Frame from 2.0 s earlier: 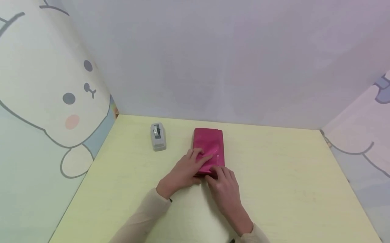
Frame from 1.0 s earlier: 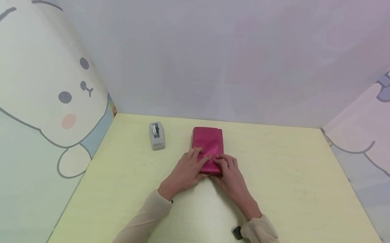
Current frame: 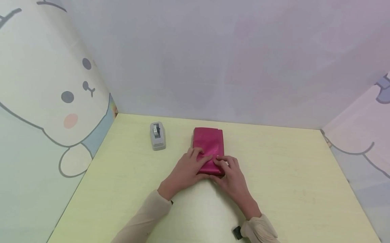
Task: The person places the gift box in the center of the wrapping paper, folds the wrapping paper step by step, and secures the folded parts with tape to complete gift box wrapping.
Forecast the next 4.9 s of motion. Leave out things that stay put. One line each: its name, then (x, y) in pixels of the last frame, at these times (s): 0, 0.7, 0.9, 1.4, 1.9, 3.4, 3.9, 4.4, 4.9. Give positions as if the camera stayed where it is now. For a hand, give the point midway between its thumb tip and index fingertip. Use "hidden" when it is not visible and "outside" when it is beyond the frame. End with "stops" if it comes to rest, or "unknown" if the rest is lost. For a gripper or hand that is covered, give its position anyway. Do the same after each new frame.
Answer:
left hand: (212, 169) (212, 169) (212, 169) (211, 168) (205, 163) (155, 141) (151, 144) (148, 141) (146, 142)

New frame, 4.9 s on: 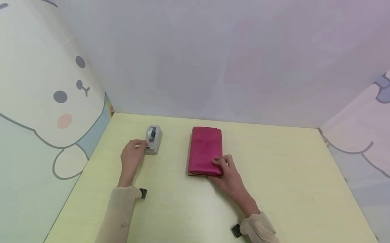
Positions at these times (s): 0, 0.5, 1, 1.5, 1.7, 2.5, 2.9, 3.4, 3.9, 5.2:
left hand: (142, 143) (145, 152) (144, 155) (145, 156) (145, 157) (145, 156) (145, 157) (146, 159) (156, 160) (208, 171)

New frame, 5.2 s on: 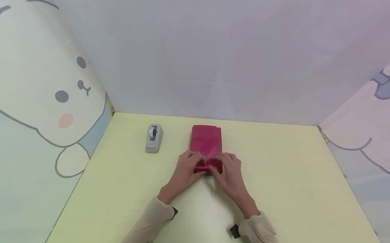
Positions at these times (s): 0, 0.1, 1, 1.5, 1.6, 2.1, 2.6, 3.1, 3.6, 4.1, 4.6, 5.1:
right hand: (210, 165) (209, 165) (208, 186) (208, 184) (208, 183) (209, 181) (210, 180) (209, 177) (208, 175) (209, 174) (211, 172) (212, 169)

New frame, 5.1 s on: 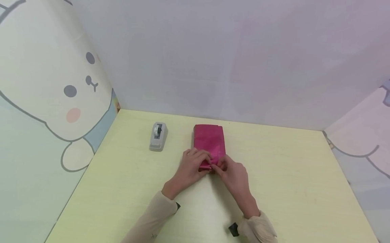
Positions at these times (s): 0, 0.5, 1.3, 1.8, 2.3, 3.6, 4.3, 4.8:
gift box in magenta wrapping paper: (210, 149) (209, 149) (210, 149) (210, 149) (209, 149) (217, 165) stops
left hand: (211, 169) (213, 168) (212, 172) (203, 157) (195, 152) (196, 173) (197, 176) (199, 168)
right hand: (216, 170) (223, 166) (224, 167) (226, 159) (225, 156) (231, 178) (229, 180) (231, 173)

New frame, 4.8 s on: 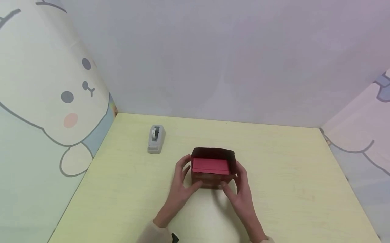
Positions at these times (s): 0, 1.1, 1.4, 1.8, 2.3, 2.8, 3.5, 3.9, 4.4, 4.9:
left hand: (196, 169) (197, 164) (195, 162) (195, 162) (194, 161) (193, 161) (193, 159) (189, 164) (216, 181) (215, 178)
right hand: (228, 173) (226, 167) (227, 166) (228, 164) (228, 163) stops

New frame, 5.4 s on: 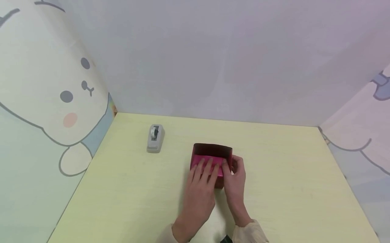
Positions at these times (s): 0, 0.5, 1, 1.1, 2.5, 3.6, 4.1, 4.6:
right hand: (226, 160) (229, 165) (226, 166) (226, 166) (220, 169) (232, 166) (230, 164) (228, 163)

